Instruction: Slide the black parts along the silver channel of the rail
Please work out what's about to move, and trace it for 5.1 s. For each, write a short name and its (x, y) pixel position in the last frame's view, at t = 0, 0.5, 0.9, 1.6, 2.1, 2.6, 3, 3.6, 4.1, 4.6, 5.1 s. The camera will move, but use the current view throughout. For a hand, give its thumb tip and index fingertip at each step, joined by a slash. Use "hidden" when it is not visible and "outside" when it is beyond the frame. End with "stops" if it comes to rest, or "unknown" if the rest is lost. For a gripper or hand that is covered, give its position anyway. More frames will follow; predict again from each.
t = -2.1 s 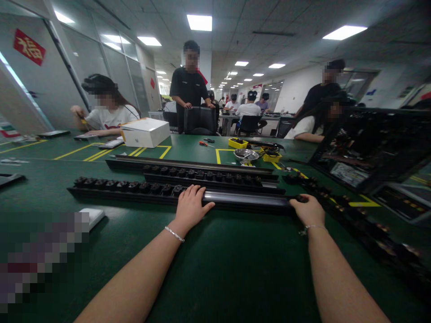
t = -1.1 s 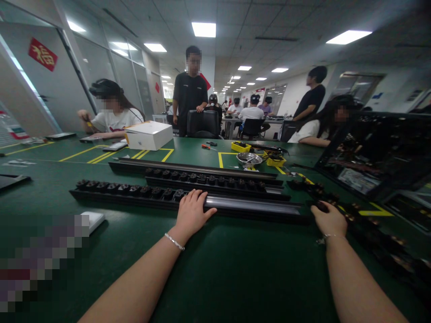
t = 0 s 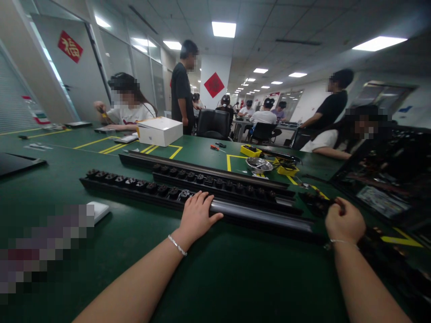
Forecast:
small black plastic part: (185, 195) hidden hidden hidden hidden hidden (202, 198) (205, 199) (210, 201) (213, 202) (215, 203)
left hand: (220, 214)/(213, 197) (203, 198)/(197, 187) (202, 199)/(198, 189) (203, 199)/(202, 191) (203, 199)/(204, 192) (204, 200)/(207, 193) (206, 201)/(196, 189) (208, 203)/(203, 194) (212, 205)/(208, 196) (215, 208)/(212, 197) (216, 209)/(213, 198)
right hand: (335, 205)/(337, 199) (270, 217)/(270, 205) (263, 218)/(260, 207) (257, 222)/(258, 207) (257, 222)/(258, 208) (257, 222)/(259, 208) (257, 222)/(259, 213) (259, 225)/(263, 225) stops

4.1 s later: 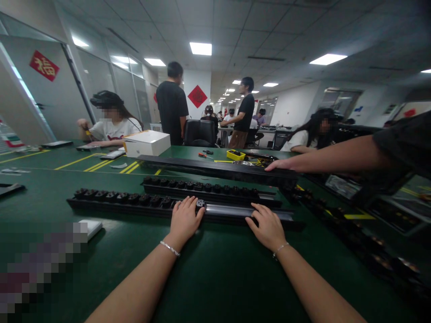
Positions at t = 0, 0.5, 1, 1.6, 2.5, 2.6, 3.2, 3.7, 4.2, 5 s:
small black plastic part: (201, 205) (204, 205) (205, 205) (211, 207) (214, 206) (215, 206) (218, 206) (219, 206) (226, 206) (229, 206)
left hand: (203, 208)/(199, 200) (206, 210)/(203, 201) (207, 210)/(204, 202) (213, 215)/(209, 202) (211, 215)/(210, 203) (211, 215)/(210, 204) (213, 216)/(211, 203) (213, 217)/(211, 203) (215, 217)/(208, 209) (211, 216)/(205, 208)
right hand: (247, 218)/(251, 221) (248, 218)/(252, 222) (248, 218)/(251, 221) (232, 212)/(233, 204) (212, 206)/(213, 203) (213, 206)/(214, 205) (216, 206)/(217, 205) (217, 207)/(219, 206) (223, 207)/(226, 203) (226, 207)/(228, 203)

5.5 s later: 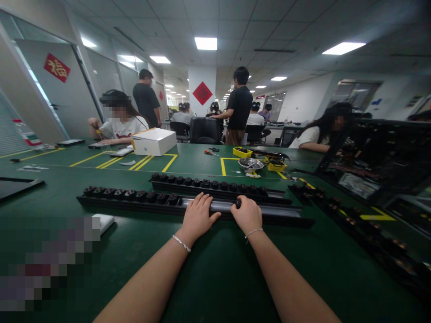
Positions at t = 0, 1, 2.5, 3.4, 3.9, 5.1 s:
small black plastic part: (238, 203) (242, 203) (252, 203) (256, 204) (258, 204) (262, 204)
right hand: (236, 204)/(237, 200) (240, 205)/(242, 197) (248, 205)/(251, 199) (253, 206)/(254, 200) (255, 206)/(256, 200) (258, 206)/(262, 202)

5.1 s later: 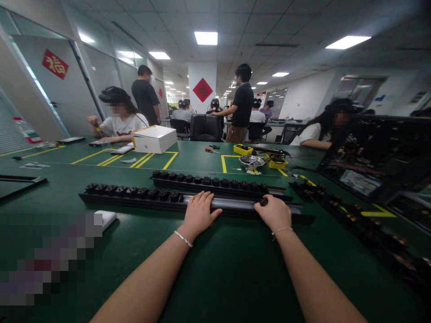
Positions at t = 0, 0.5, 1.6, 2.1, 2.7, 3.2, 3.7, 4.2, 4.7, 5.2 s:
small black plastic part: (263, 201) (266, 202) (270, 202) (273, 202) (275, 202) (278, 202) (281, 203) (284, 203) (287, 203) (289, 203)
right hand: (259, 203)/(263, 199) (261, 204)/(262, 201) (265, 203)/(268, 196) (268, 204)/(271, 197) (271, 204)/(273, 197) (273, 204)/(275, 197) (276, 204)/(279, 198) (279, 204)/(281, 197) (281, 204)/(286, 199) (283, 204)/(287, 199)

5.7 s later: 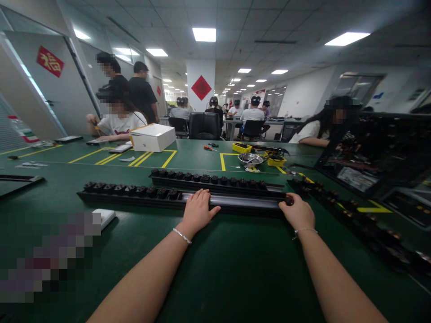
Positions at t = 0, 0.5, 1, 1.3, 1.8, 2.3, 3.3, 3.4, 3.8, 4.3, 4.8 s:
small black plastic part: (290, 200) (295, 202) (299, 201) (302, 202) (306, 202) (321, 207) (331, 203) (331, 199) hidden hidden hidden
small black plastic part: (173, 194) (173, 194) (173, 194) (173, 194) (173, 194) (173, 194) (173, 194) (173, 194) (177, 193) (181, 191) (185, 190)
left hand: (218, 207)/(212, 197) (218, 207)/(212, 197) (218, 207)/(212, 198) (218, 207)/(211, 198) (218, 208)/(211, 198) (218, 207)/(211, 200) (219, 207)/(212, 199) (218, 205)/(212, 198) (196, 191)/(195, 185) (186, 192)/(185, 185) (188, 193)/(188, 188)
right hand: (283, 202)/(287, 195) (286, 202)/(293, 197) (290, 203)/(298, 197) (293, 203)/(300, 198) (297, 203)/(302, 199) (309, 205)/(316, 206) (324, 199)/(329, 198) (326, 197)/(332, 191) (252, 201)/(248, 192) (251, 202)/(246, 195) unknown

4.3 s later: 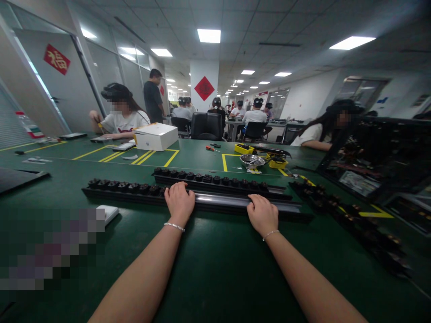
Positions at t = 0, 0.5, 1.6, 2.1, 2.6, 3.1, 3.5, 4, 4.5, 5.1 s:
small black plastic part: (184, 190) (188, 189) (186, 194) (187, 193) (189, 192) (191, 193) (192, 193) (194, 193) stops
left hand: (189, 191)/(188, 185) (190, 192)/(190, 187) (189, 198)/(180, 188) (189, 197)/(182, 190) (190, 197)/(185, 190) (191, 198)/(188, 190) (192, 198)/(188, 191) (194, 199)/(190, 190) stops

